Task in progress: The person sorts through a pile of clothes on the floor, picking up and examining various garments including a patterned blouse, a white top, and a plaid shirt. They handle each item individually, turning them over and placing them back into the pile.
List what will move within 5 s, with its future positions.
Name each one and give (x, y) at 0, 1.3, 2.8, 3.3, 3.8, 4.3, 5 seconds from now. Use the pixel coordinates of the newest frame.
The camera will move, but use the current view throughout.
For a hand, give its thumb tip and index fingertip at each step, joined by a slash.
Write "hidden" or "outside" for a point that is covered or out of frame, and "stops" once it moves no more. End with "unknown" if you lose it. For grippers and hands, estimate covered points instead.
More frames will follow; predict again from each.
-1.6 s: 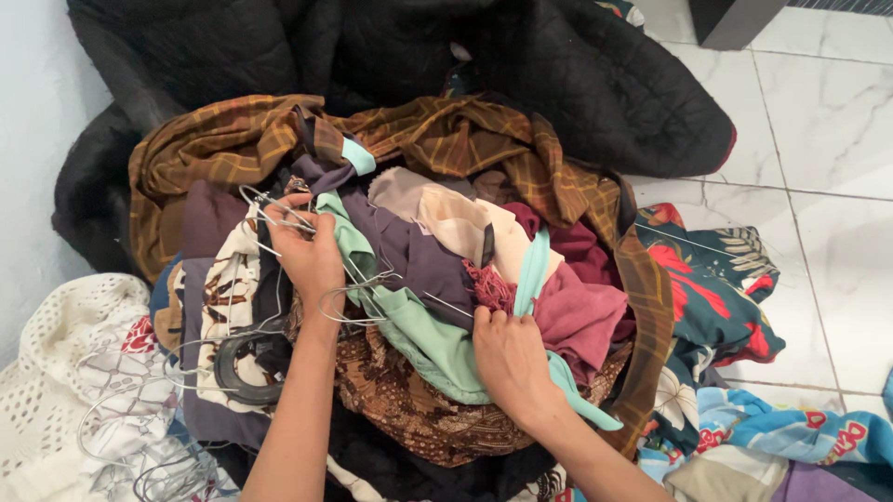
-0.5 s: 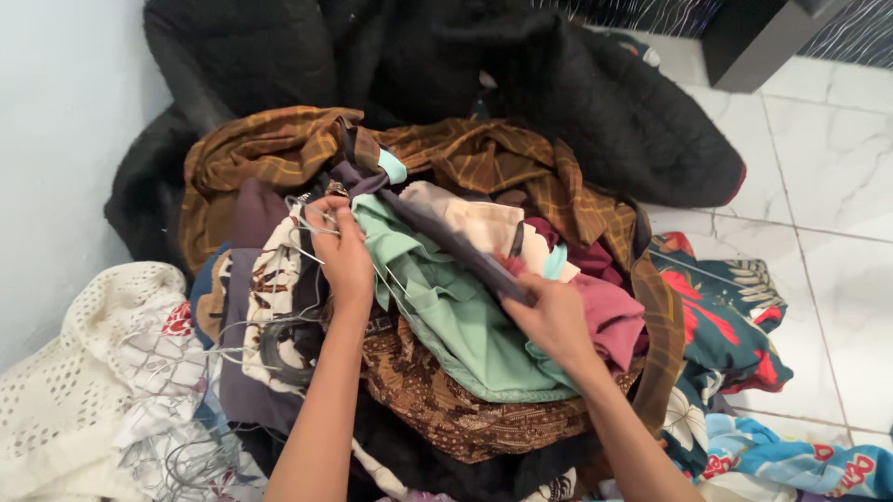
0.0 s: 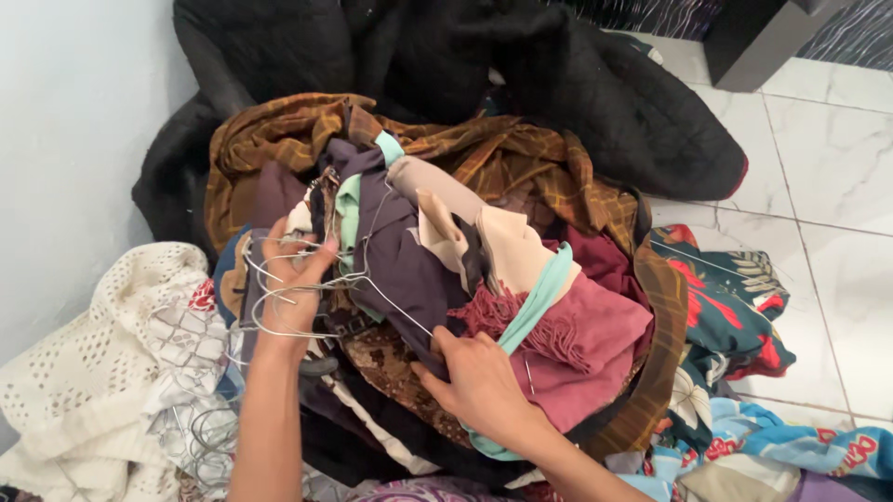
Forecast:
dark purple garment: (398, 265) (363, 246) stops
brown plaid cloth: (495, 156) (494, 151) (471, 188) stops
taupe garment: hidden (483, 211) (456, 200) (528, 120) (358, 86) (144, 214) (208, 224)
black garment: hidden hidden hidden (464, 178) (224, 132) outside (156, 353)
brown buttoned garment with navy trim: hidden hidden (525, 206) (532, 218) (394, 264) (281, 348) (314, 338)
left hand: (323, 242)/(288, 223) (470, 266)/(448, 250) (476, 269)/(451, 251) (476, 266)/(457, 241) (168, 158)/(285, 147) (28, 330)/(104, 263) (18, 295)/(58, 257)
right hand: (415, 366)/(441, 355) (512, 204)/(499, 179) (464, 227)/(463, 180) (535, 173)/(551, 135) (400, 140)/(378, 157) (239, 160)/(187, 173) (364, 121)/(303, 118)

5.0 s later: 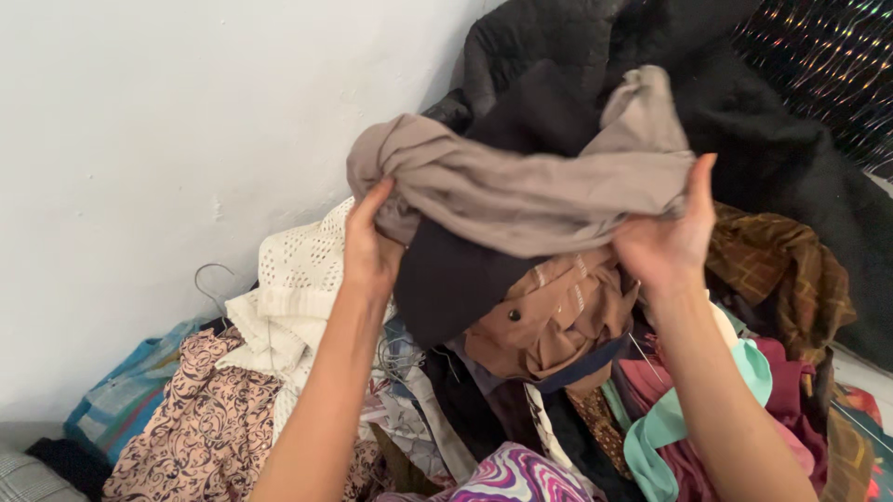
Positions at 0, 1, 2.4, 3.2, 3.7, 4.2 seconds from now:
taupe garment: (523, 188) (250, 339) stops
black garment: (467, 265) (515, 203) (424, 241) stops
brown buttoned garment with navy trim: (551, 314) (531, 306) (417, 158) (206, 249) (243, 260) (282, 271)
left hand: (385, 183)/(403, 168) (444, 156)/(424, 166) (246, 94)/(246, 77) outside outside (373, 290)/(333, 282)
right hand: (712, 159)/(639, 137) (564, 219)/(549, 203) (488, 106)/(512, 86) (333, 110)/(353, 104) (354, 114)/(360, 119) (343, 161)/(343, 119)

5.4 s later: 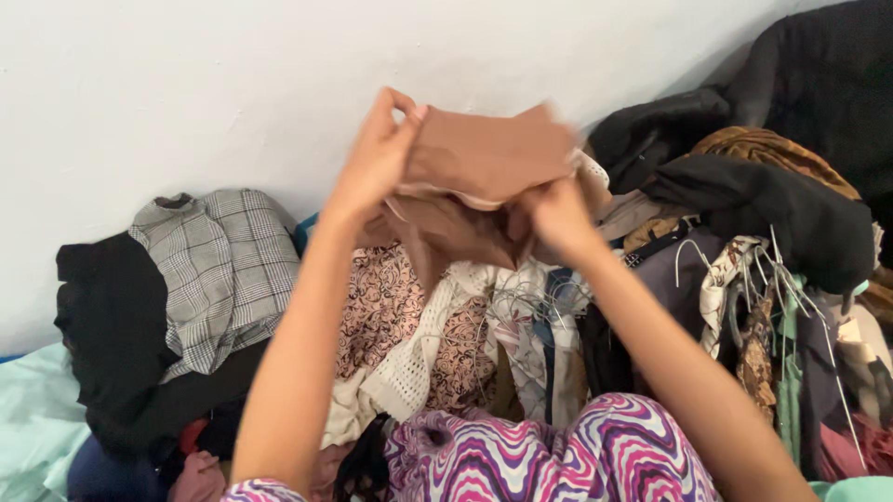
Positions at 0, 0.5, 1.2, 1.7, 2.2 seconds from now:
brown buttoned garment with navy trim: (474, 174) (502, 218) (475, 191) (438, 265) (454, 227)
left hand: (428, 116)/(414, 119) (470, 178)/(482, 172) (373, 179)/(364, 197) (399, 298)/(377, 291) (400, 224)/(386, 192)
right hand: (517, 184)/(512, 167) (494, 201)/(487, 197) (687, 84)/(664, 75) (484, 206)/(471, 170) (539, 134)/(546, 130)

